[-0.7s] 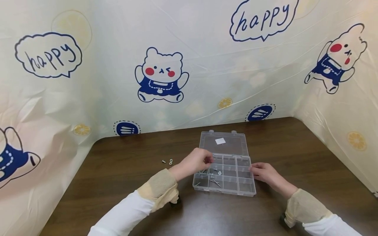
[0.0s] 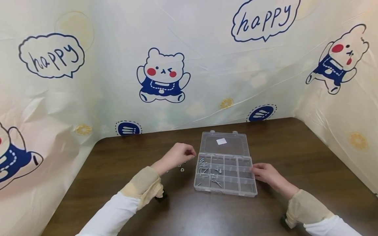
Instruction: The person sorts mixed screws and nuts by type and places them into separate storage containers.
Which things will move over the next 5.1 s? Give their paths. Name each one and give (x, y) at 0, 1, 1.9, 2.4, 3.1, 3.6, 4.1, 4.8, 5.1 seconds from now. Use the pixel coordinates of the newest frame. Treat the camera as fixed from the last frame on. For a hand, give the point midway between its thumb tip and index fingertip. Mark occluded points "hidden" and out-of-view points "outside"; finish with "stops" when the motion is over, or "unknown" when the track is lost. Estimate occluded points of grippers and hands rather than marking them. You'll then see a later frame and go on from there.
short silver screw: (165, 162) (165, 162) (166, 162) (169, 161) (195, 159) (216, 163) hidden hidden hidden
left hand: (189, 157) (165, 158) (161, 162) (163, 162) (189, 159) (210, 164) (197, 164) (179, 168) (177, 169)

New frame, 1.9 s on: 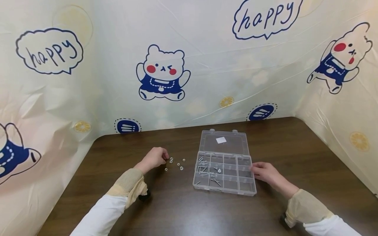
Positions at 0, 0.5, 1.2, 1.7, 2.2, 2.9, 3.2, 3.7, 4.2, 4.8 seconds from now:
short silver screw: (165, 160) (168, 160) (195, 158) (215, 162) hidden hidden hidden hidden hidden hidden
large silver nut: (181, 168) (181, 168) (181, 168) (181, 168) (181, 168) (181, 168) (182, 167) (184, 166) (191, 157) (208, 153)
left hand: (160, 161) (162, 161) (188, 158) (209, 163) (196, 163) (178, 166) (176, 167) (178, 167) (184, 159) (202, 155)

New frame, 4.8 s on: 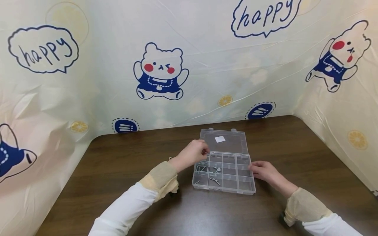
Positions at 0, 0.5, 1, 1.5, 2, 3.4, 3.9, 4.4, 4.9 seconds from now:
large silver nut: (207, 153) (212, 156) (214, 164) stops
small silver nut: (183, 159) (183, 159) (183, 159) (183, 159) (183, 159) (211, 154) (212, 157) stops
left hand: (201, 154) (207, 157) (195, 153) (182, 155) (178, 160) (204, 155) (200, 155) (186, 158) (176, 161)

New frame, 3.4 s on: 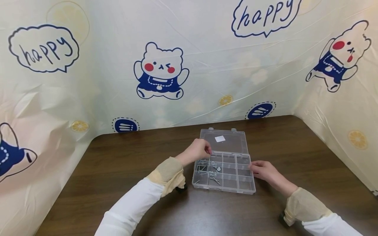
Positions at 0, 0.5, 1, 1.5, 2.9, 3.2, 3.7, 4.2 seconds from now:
small silver nut: (177, 163) (177, 163) (177, 163) (179, 162) (194, 152) (204, 152) (214, 154) (221, 159)
left hand: (204, 155) (200, 154) (186, 157) (176, 161) (189, 153) (198, 153) (207, 155) (197, 153)

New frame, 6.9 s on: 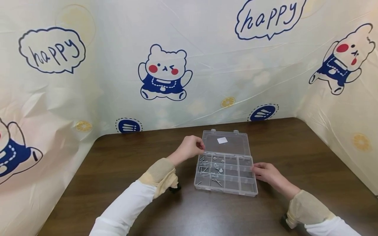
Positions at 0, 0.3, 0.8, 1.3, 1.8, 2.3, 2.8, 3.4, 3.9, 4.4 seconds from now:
small silver nut: (203, 151) (213, 152) (217, 160) (217, 160) (217, 160) (217, 160) (217, 160) (217, 160) (217, 160) hidden
small silver nut: hidden hidden hidden hidden hidden (173, 161) (173, 161) (190, 158) (210, 154) (215, 155)
left hand: (197, 151) (206, 153) (208, 154) (194, 159) (178, 161) (169, 162) (166, 163) (184, 158) (204, 155) (210, 154)

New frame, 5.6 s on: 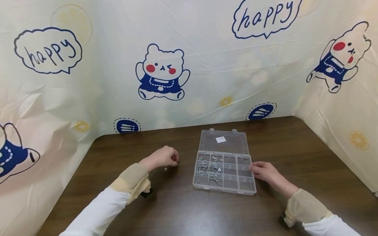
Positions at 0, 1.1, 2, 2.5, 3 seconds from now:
small silver nut: (165, 169) (168, 169) (201, 152) (213, 153) (216, 154)
left hand: (172, 164) (164, 170) (196, 153) (208, 154) (211, 154)

